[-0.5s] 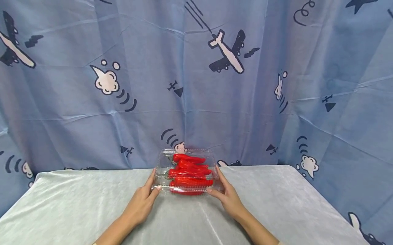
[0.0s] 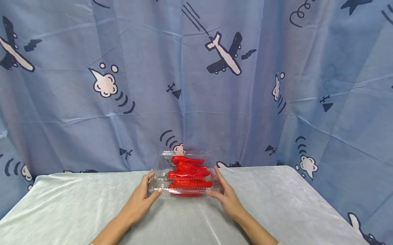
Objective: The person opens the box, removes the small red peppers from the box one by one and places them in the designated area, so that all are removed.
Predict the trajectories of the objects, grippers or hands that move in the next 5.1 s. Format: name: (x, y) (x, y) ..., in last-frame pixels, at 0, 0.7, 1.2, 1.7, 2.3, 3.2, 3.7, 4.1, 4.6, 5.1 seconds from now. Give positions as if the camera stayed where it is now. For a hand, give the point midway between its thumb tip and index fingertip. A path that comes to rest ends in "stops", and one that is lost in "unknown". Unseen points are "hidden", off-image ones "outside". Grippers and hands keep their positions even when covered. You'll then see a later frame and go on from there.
clear plastic clamshell box: (184, 176) (185, 176) (185, 176) (184, 176) (185, 176) (186, 187) (187, 199) (188, 201) (187, 200) (188, 196)
left hand: (166, 179) (165, 178) (165, 178) (162, 177) (163, 177) (164, 188) (163, 201) (163, 194) (163, 171) (163, 161)
right hand: (217, 177) (216, 177) (216, 177) (217, 177) (217, 177) (221, 186) (225, 195) (229, 191) (231, 171) (231, 160)

